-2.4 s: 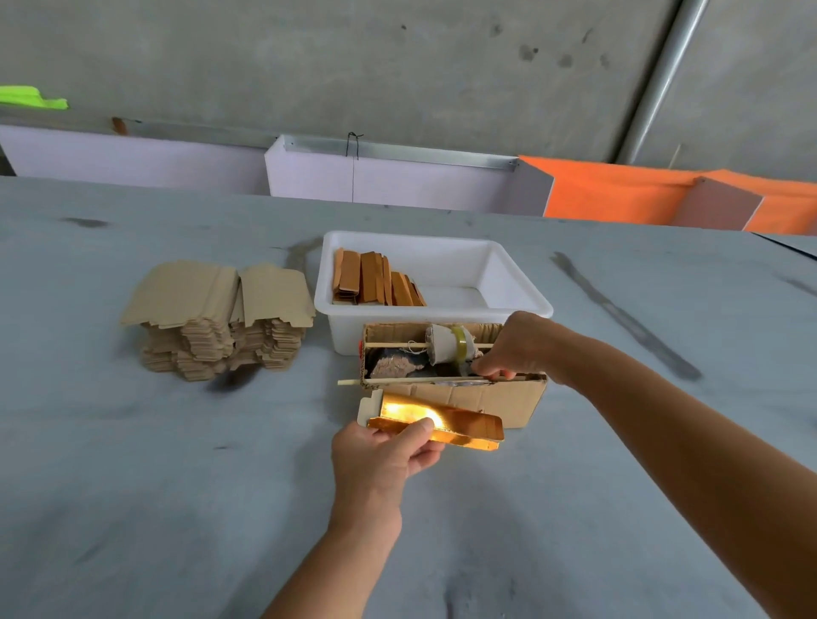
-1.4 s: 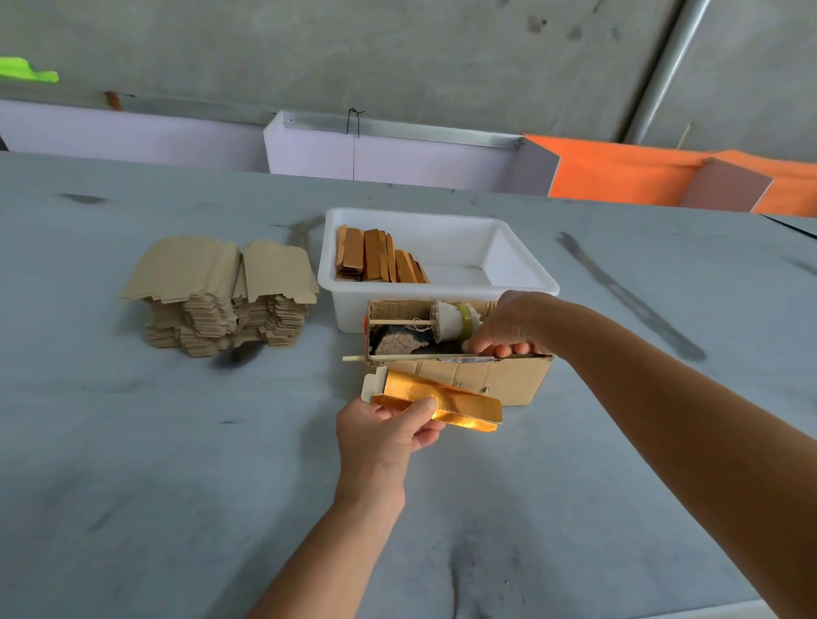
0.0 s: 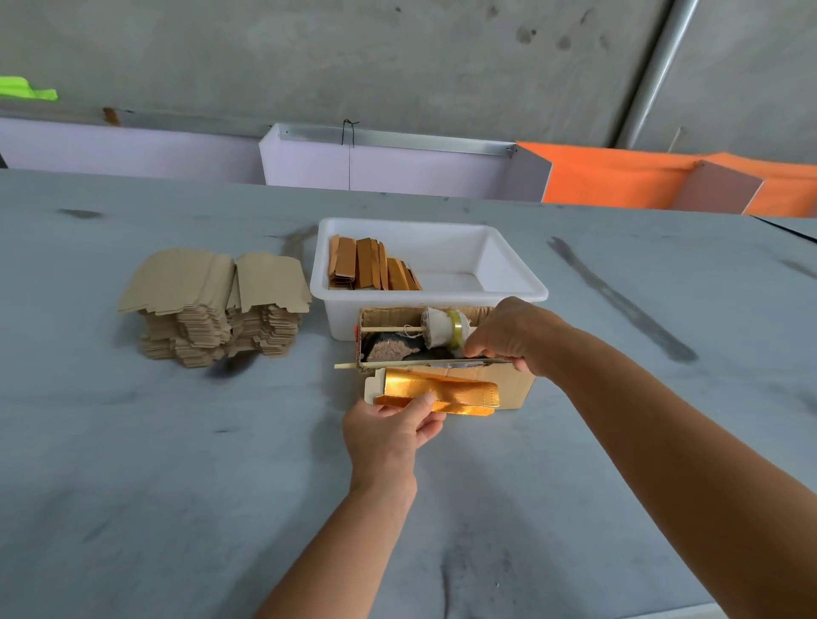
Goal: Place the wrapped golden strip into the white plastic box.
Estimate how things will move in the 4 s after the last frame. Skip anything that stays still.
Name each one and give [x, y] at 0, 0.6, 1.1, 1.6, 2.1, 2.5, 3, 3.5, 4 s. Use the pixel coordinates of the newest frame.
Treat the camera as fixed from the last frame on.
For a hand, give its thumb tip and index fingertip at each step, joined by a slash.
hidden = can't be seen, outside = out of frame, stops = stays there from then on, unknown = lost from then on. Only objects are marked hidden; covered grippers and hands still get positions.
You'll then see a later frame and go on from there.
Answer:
piece of clear tape: hidden [459, 350] [460, 359] [461, 369] [461, 369] [463, 370] [460, 391] [455, 403] [454, 412]
right hand: [461, 355]/[473, 339] [463, 349]/[471, 345] [457, 361]/[461, 379] [458, 369]/[464, 396] [458, 370]/[462, 391] [462, 375]/[461, 396] [462, 385]/[464, 407] [457, 407]/[465, 433] [450, 414]/[453, 437]

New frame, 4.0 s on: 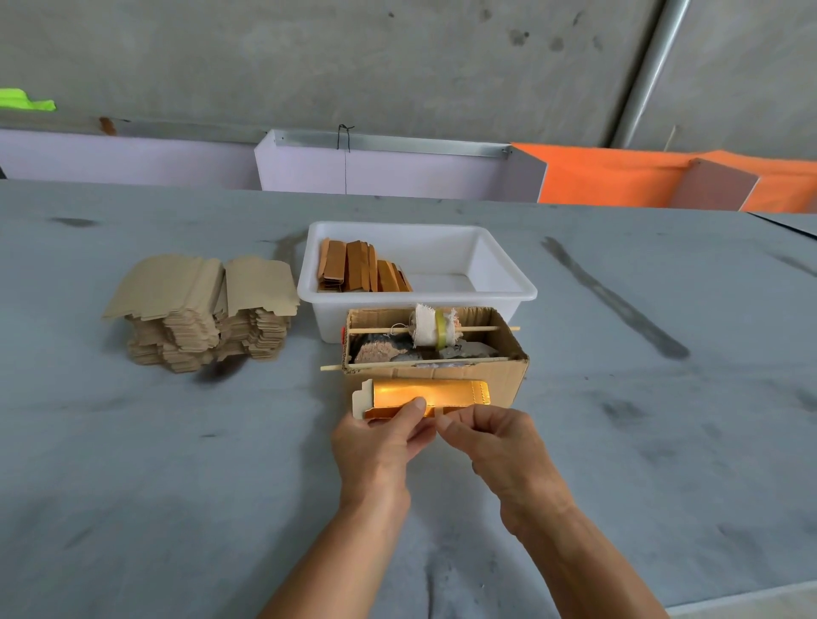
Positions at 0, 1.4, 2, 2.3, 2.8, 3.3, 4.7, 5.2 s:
piece of clear tape: [438, 412] [428, 417] [425, 416] [425, 414] [421, 415] [420, 417] [438, 400] hidden
right hand: [435, 415]/[437, 437] [428, 415]/[436, 428] [422, 414]/[431, 428] [421, 415]/[432, 430] [418, 421]/[432, 432] [421, 411]/[423, 426] [422, 415]/[430, 421] [427, 405]/[439, 415]

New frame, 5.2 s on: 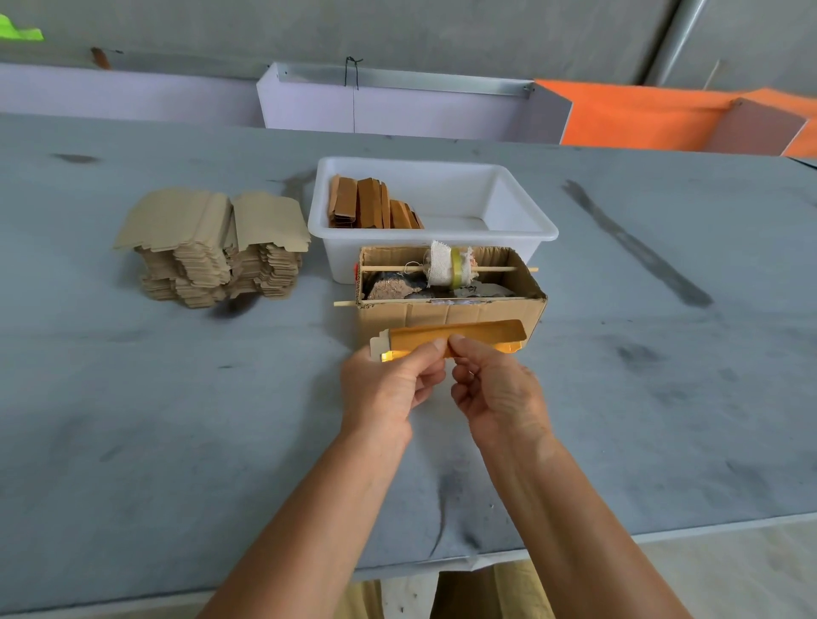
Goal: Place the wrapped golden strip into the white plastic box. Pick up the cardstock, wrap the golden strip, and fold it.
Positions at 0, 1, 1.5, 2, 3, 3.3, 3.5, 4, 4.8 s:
folded golden cardstock sleeve: [449, 340] [452, 344] [445, 345] [435, 338] [438, 325] [435, 317] [422, 304] [376, 298] [364, 164]
left hand: [443, 341]/[431, 348] [454, 354]/[439, 353] [438, 351]/[422, 348] [425, 349]/[409, 338] [406, 331]/[407, 331] [384, 320]/[379, 322] [366, 303]/[364, 309] [387, 304]/[370, 304] [329, 188]/[329, 185]
right hand: [442, 341]/[453, 350] [447, 338]/[456, 354] [438, 361]/[454, 357] [436, 355]/[445, 348] [462, 338]/[470, 339] [468, 329]/[472, 332] [460, 311]/[461, 314] [413, 306]/[423, 311] [381, 153]/[400, 143]

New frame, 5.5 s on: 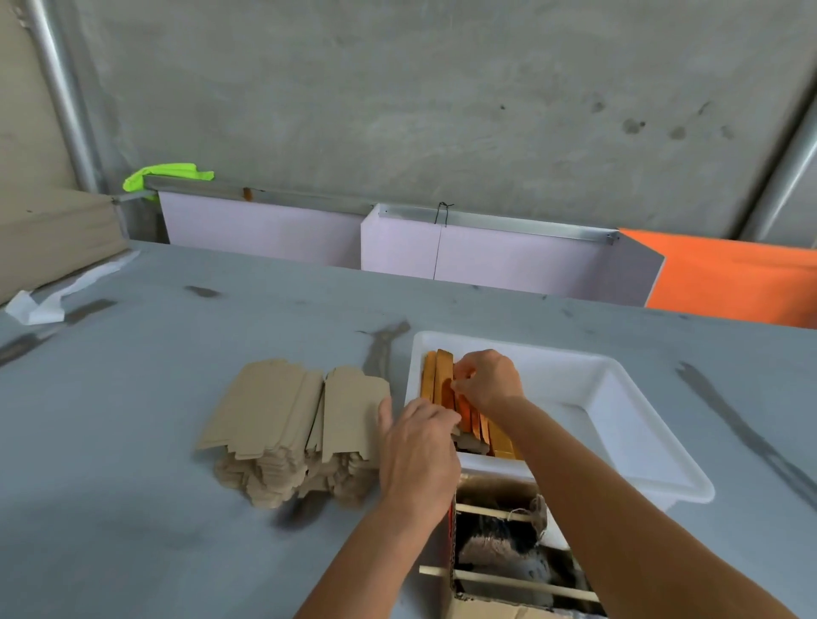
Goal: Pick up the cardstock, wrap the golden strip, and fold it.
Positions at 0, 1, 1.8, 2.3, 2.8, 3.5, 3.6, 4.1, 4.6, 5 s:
gold cardstock blank with tan back: [354, 412] [352, 403] [370, 378] [473, 543] outside outside outside outside outside outside
left hand: [448, 422]/[463, 399] [322, 523]/[343, 495] [311, 504]/[325, 485] [408, 483]/[389, 457] outside outside outside outside outside outside
right hand: [458, 380]/[453, 378] [341, 445]/[344, 434] [390, 367]/[381, 374] [533, 525]/[549, 573] outside outside outside outside outside outside

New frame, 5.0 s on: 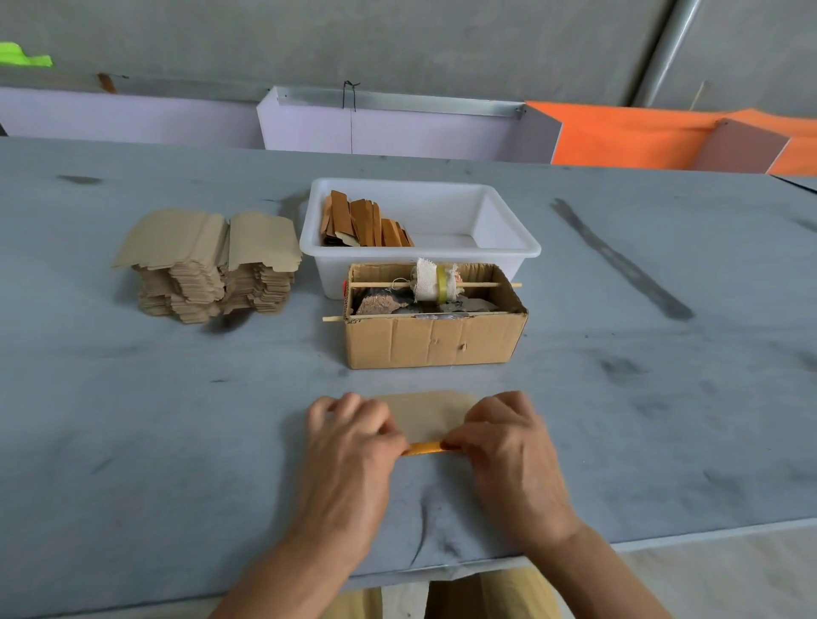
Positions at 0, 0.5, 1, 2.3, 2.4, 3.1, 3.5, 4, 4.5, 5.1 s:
gold cardstock blank with tan back: [425, 421] [419, 421] [416, 420] [412, 434] [413, 434] [426, 433] [420, 433] [417, 434] [417, 409] [432, 420]
left hand: [390, 449]/[404, 462] [365, 481]/[388, 483] [386, 397]/[377, 376] [373, 395]/[387, 405] [362, 418]/[374, 426] [411, 398]/[404, 386] [372, 411]/[395, 398] [389, 403]/[382, 410] [388, 385]/[380, 394] [407, 395]/[405, 393]
right hand: [472, 441]/[448, 448] [478, 476]/[460, 471] [463, 399]/[446, 388] [446, 404]/[442, 411] [454, 407]/[442, 413] [451, 420]/[418, 414] [469, 404]/[436, 397] [453, 444]/[454, 442] [471, 407]/[476, 411] [487, 424]/[478, 403]

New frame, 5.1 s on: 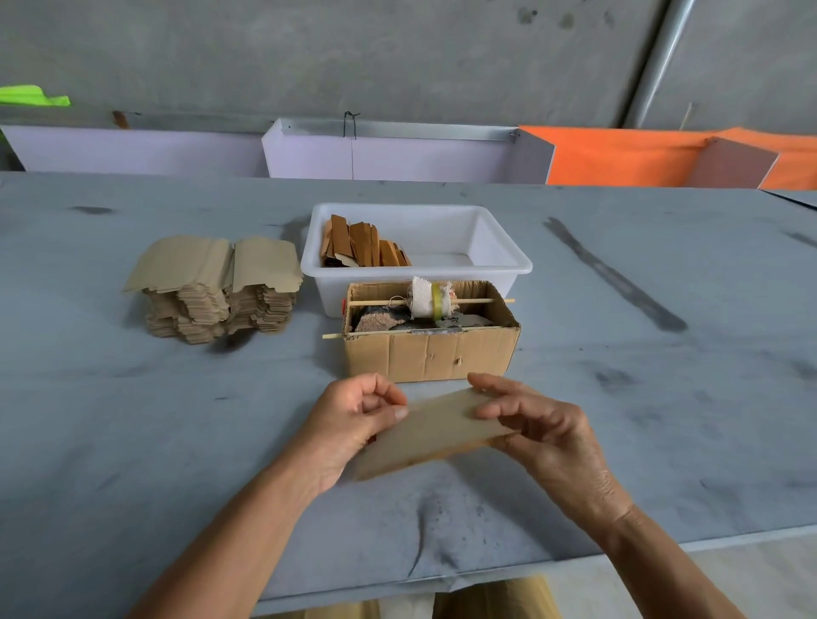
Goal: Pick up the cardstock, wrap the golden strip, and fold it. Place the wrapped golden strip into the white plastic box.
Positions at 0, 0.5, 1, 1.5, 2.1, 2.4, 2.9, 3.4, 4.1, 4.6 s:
gold cardstock blank with tan back: [428, 431] [452, 386] [440, 375] [444, 377] [438, 381] [443, 384] [445, 406] [435, 434] [432, 424] [434, 423]
left hand: [404, 409]/[402, 406] [423, 393]/[421, 384] [405, 366]/[401, 382] [411, 371]/[412, 382] [404, 384]/[402, 383] [403, 391]/[389, 374] [414, 417]/[399, 399] [420, 426]/[415, 409] [420, 438]/[429, 407] [435, 432]/[439, 411]
right hand: [481, 435]/[471, 414] [490, 397]/[491, 394] [500, 380]/[496, 373] [486, 384]/[480, 392] [478, 398]/[479, 403] [481, 408]/[494, 397] [485, 422]/[495, 408] [474, 438]/[485, 408] [456, 440]/[455, 422] [452, 413]/[451, 419]

